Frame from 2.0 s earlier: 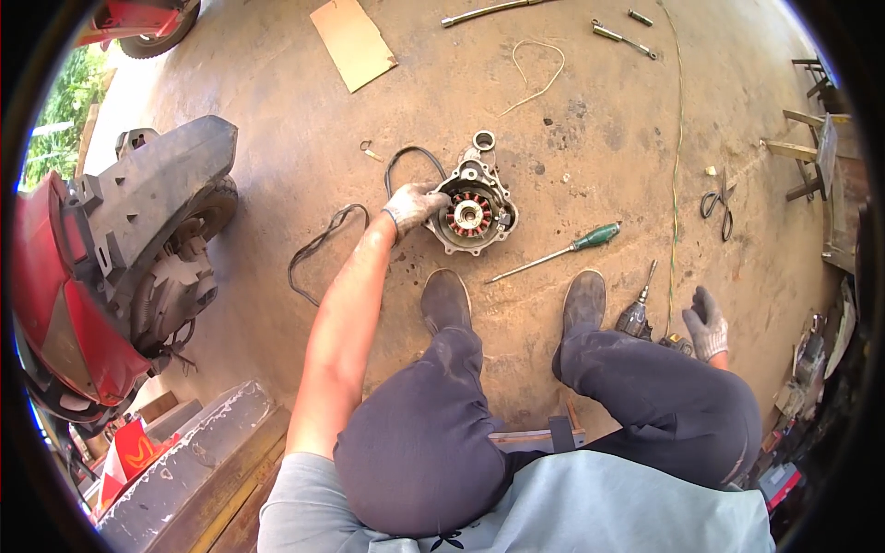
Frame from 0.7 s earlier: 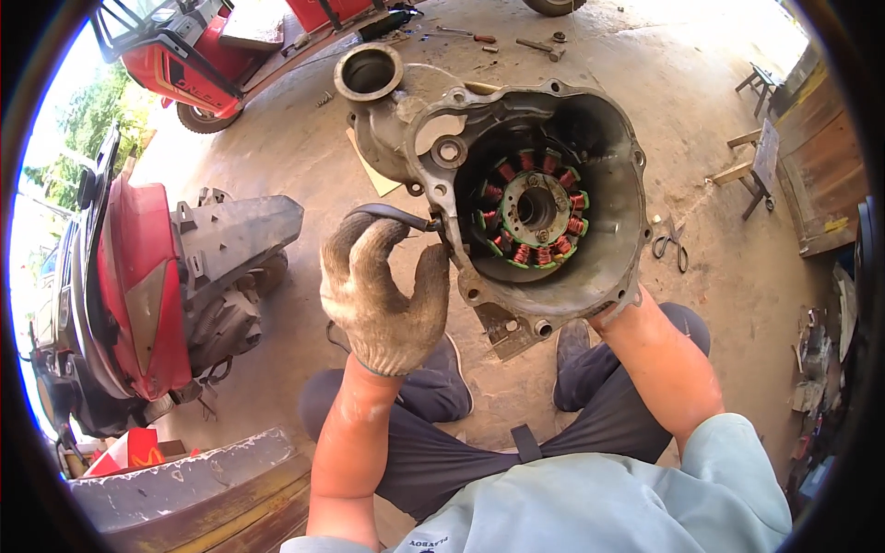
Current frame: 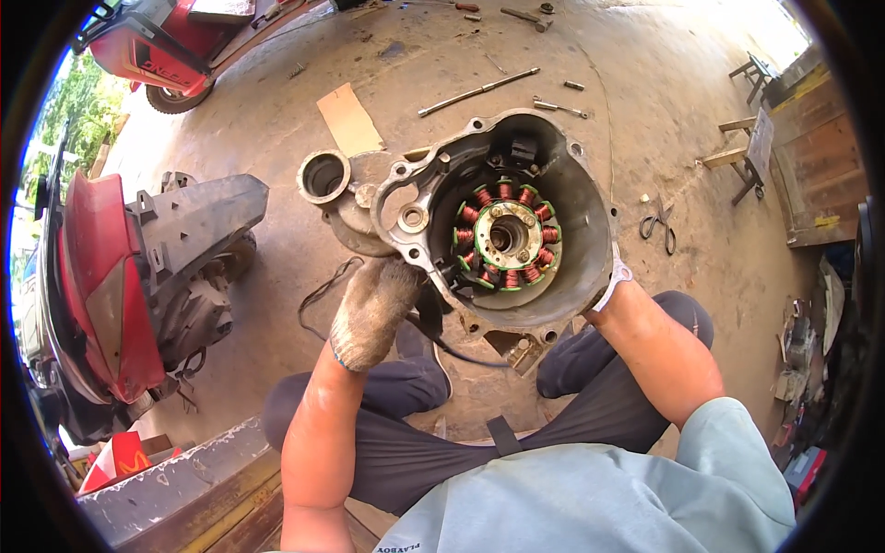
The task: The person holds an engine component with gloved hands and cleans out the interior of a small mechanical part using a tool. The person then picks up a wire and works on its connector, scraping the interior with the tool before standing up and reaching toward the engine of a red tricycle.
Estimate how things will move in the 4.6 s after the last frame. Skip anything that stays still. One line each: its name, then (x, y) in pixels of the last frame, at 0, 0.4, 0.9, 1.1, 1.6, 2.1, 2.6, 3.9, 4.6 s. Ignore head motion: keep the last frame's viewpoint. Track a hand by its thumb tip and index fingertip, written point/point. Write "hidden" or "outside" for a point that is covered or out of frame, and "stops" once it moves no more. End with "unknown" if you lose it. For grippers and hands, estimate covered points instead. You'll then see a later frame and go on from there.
metal engine cover with copper stator coil: (498, 228) (488, 251) (483, 250) (484, 251) (480, 256) (477, 255) (475, 263) (448, 283) (467, 298)
left hand: (426, 292)/(425, 261) (446, 332)/(442, 272) (442, 313)/(446, 285) (447, 306)/(446, 276) (449, 309)/(441, 273) (449, 302)/(430, 258) (454, 301)/(438, 249) (485, 343)/(480, 308) (443, 315)/(460, 281)
right hand: (533, 208)/(492, 199) (559, 214)/(519, 203) (525, 210)/(490, 201) (519, 212)/(485, 203) (524, 222)/(493, 211) (505, 228)/(477, 219) (507, 235)/(480, 225) (466, 203)/(480, 192) (489, 225)/(487, 205)

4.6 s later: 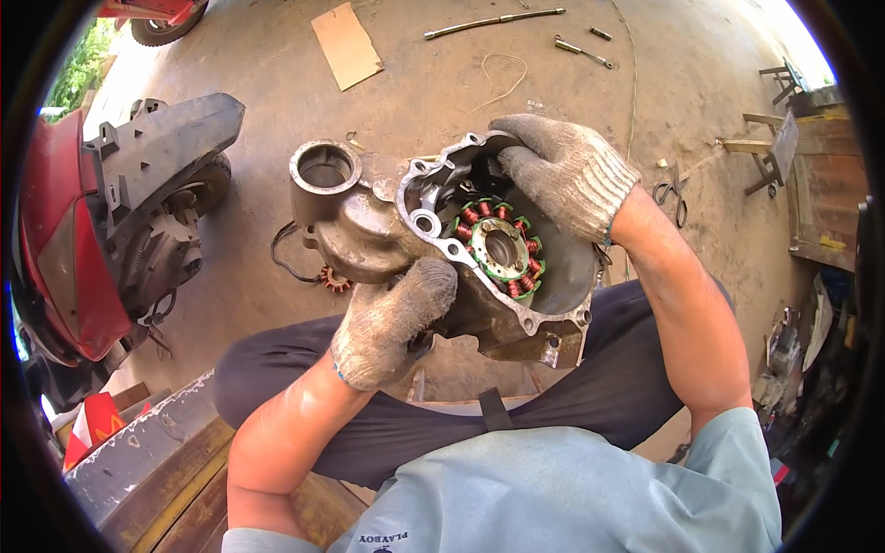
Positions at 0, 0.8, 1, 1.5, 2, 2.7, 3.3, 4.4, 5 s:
metal engine cover with copper stator coil: (473, 242) (493, 258) (488, 260) (489, 252) (500, 251) (501, 252) (498, 254) (498, 238) (505, 244)
left hand: (445, 265)/(465, 219) (454, 265)/(466, 236) (494, 304)/(496, 273) (470, 277)/(475, 243) (438, 246)/(467, 218) (448, 236)/(486, 205) (459, 254)/(474, 209) (421, 222)/(482, 188) (417, 231)/(467, 202)
right hand: (509, 152)/(506, 130) (514, 203)/(531, 167) (505, 193)/(532, 170) (528, 170)/(512, 142) (538, 191)/(525, 141) (608, 170)/(571, 128) (572, 213)/(546, 187) (610, 249)/(614, 221) (650, 171)/(631, 164)

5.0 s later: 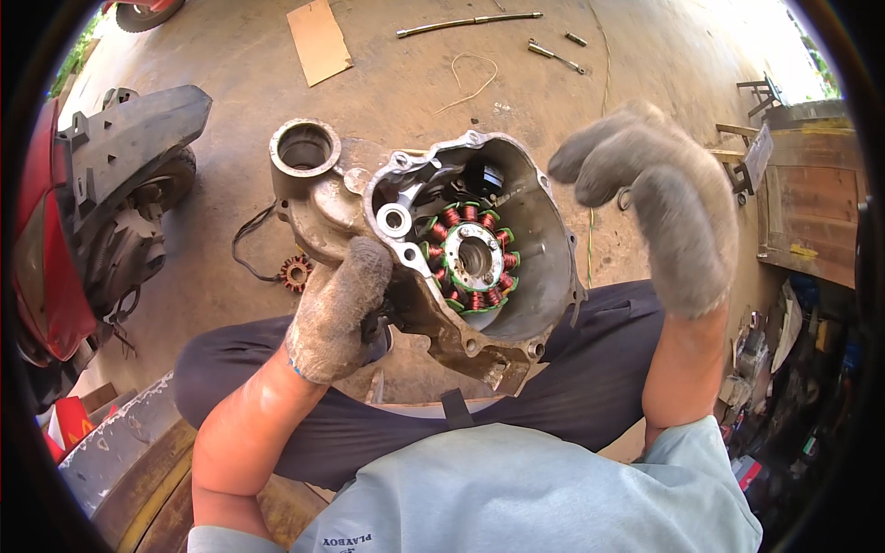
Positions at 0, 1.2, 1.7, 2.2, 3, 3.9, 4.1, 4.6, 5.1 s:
metal engine cover with copper stator coil: (456, 249) (438, 240) (446, 240) (448, 234) (448, 239) (457, 238) (454, 241) (457, 240) (444, 245)
left hand: (364, 234)/(421, 205) (405, 273)/(414, 213) (418, 267)/(426, 231) (393, 241)/(415, 209) (398, 255)/(424, 222) (327, 223)/(402, 188) (323, 229)/(388, 182) (344, 236)/(402, 195) (393, 271)/(409, 231)
right hand: (611, 178)/(591, 169) (499, 250)/(509, 225) (520, 241)/(520, 217) (572, 197)/(575, 176) (538, 263)/(540, 247) (612, 122)/(606, 93) (603, 127)/(604, 99) (562, 147)/(568, 103) (477, 166)/(494, 116)

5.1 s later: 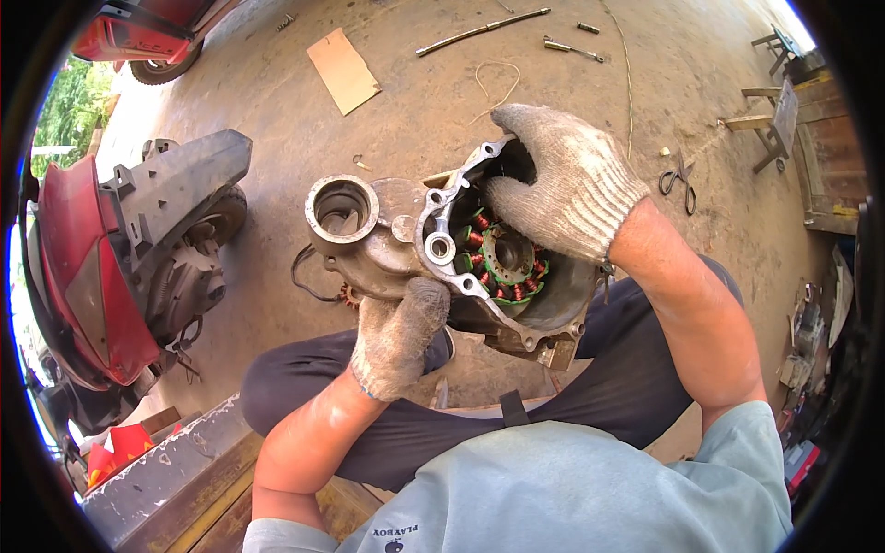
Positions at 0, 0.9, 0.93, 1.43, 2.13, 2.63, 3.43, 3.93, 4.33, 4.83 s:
metal engine cover with copper stator coil: (481, 252) (489, 249) (491, 252) (510, 275) (488, 256) (465, 239) (466, 228) (463, 216) (455, 218) (441, 222)
left hand: (436, 280)/(449, 242) (367, 247)/(445, 199) (363, 247)/(444, 198) (415, 244)/(466, 208) (344, 248)/(409, 201) (306, 251)/(370, 187) (358, 260)/(351, 186) (307, 224)/(366, 171) (288, 228)/(360, 166) (255, 255)/(330, 185)
right hand: (502, 174)/(511, 124) (568, 124)/(543, 104) (565, 120)/(541, 102) (531, 171)/(505, 158) (571, 122)/(544, 134) (566, 175)/(533, 138) (567, 151)/(540, 129) (558, 166)/(532, 135) (559, 194)/(524, 118) (545, 174)/(511, 137)

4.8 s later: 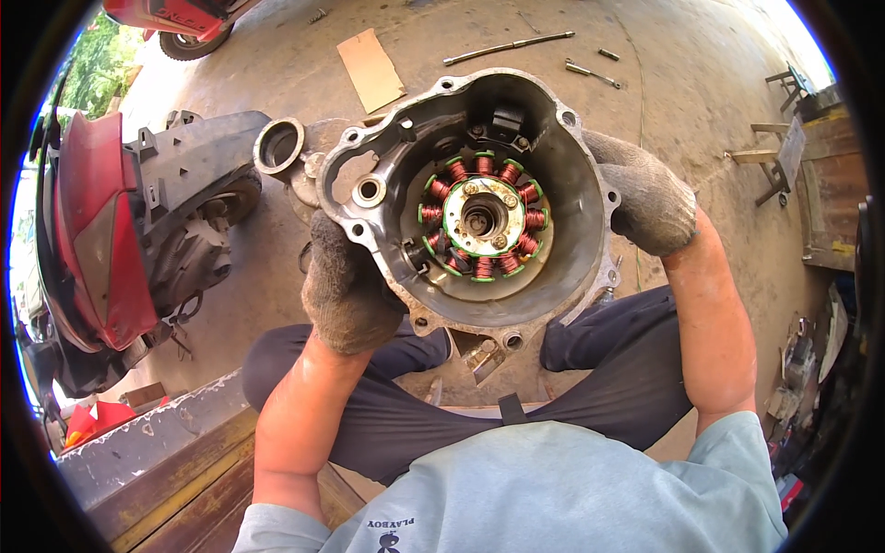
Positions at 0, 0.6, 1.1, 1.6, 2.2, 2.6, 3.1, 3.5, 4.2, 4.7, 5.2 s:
metal engine cover with copper stator coil: (470, 210) (463, 180) (484, 177) (491, 163) (503, 138) (520, 182) (523, 186) (481, 195) (501, 202) (515, 207) (508, 202)
black cable with metal terminals: hidden (420, 310) (395, 337) (368, 362) (391, 340) (401, 327) (412, 314) (375, 247) (425, 231) (417, 212) (394, 232)
left hand: (291, 219)/(371, 165) (313, 182)/(391, 137) (400, 181)/(460, 168) (443, 247)/(459, 229) (465, 214)/(469, 223) (461, 217)/(458, 215) (468, 222)/(462, 223) (445, 218)/(441, 221) (484, 222)/(476, 231) (452, 238)/(451, 250) (481, 219)/(476, 219)
right hand: (564, 178)/(535, 145) (523, 256)/(489, 147) (548, 197)/(521, 174) (545, 189)/(529, 141) (570, 167)/(564, 99) (686, 170)/(562, 90) (582, 159)/(551, 127) (522, 176)/(501, 175) (532, 185)/(525, 191) (547, 191)/(542, 191) (547, 189)/(543, 191)

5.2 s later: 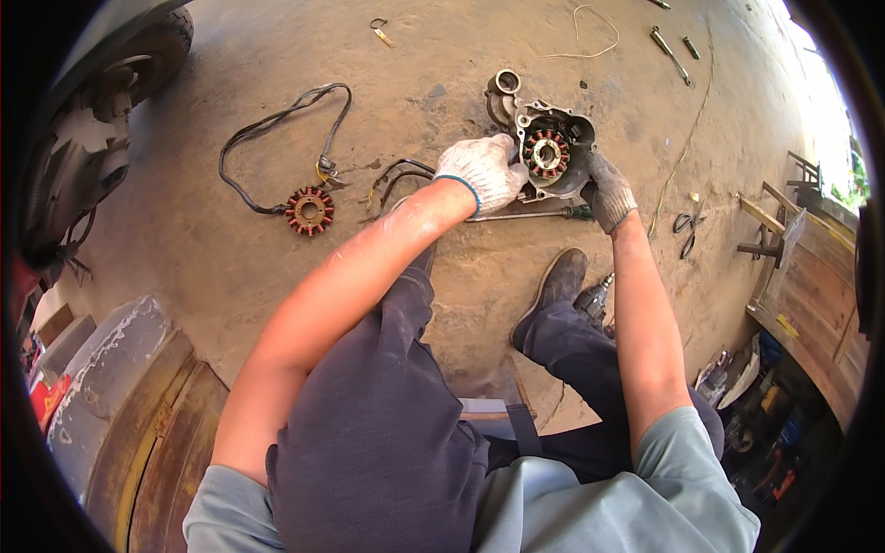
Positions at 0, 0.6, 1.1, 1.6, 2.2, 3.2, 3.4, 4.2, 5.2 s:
metal engine cover with copper stator coil: (548, 152) (545, 149) (546, 134) stops
black cable with metal terminals: (408, 166) (408, 166) (413, 125) (423, 112) (593, 192) (581, 165) (545, 146) (530, 183) (594, 215)
left hand: (517, 167)/(502, 159) (503, 132)/(491, 136) (368, 146)/(366, 133) (395, 163)/(382, 145) (519, 162)/(531, 172) (518, 222)/(520, 199) (507, 216)/(500, 196) (523, 220)/(523, 218) (564, 252)/(552, 256)
right hand: (591, 154)/(579, 150) (590, 150)/(575, 151) (679, 159)/(679, 147) (612, 232)/(612, 208) (532, 250)/(533, 184) (541, 228)/(533, 213) (536, 224)/(528, 212) (558, 238)/(545, 231) (573, 231)/(565, 226)

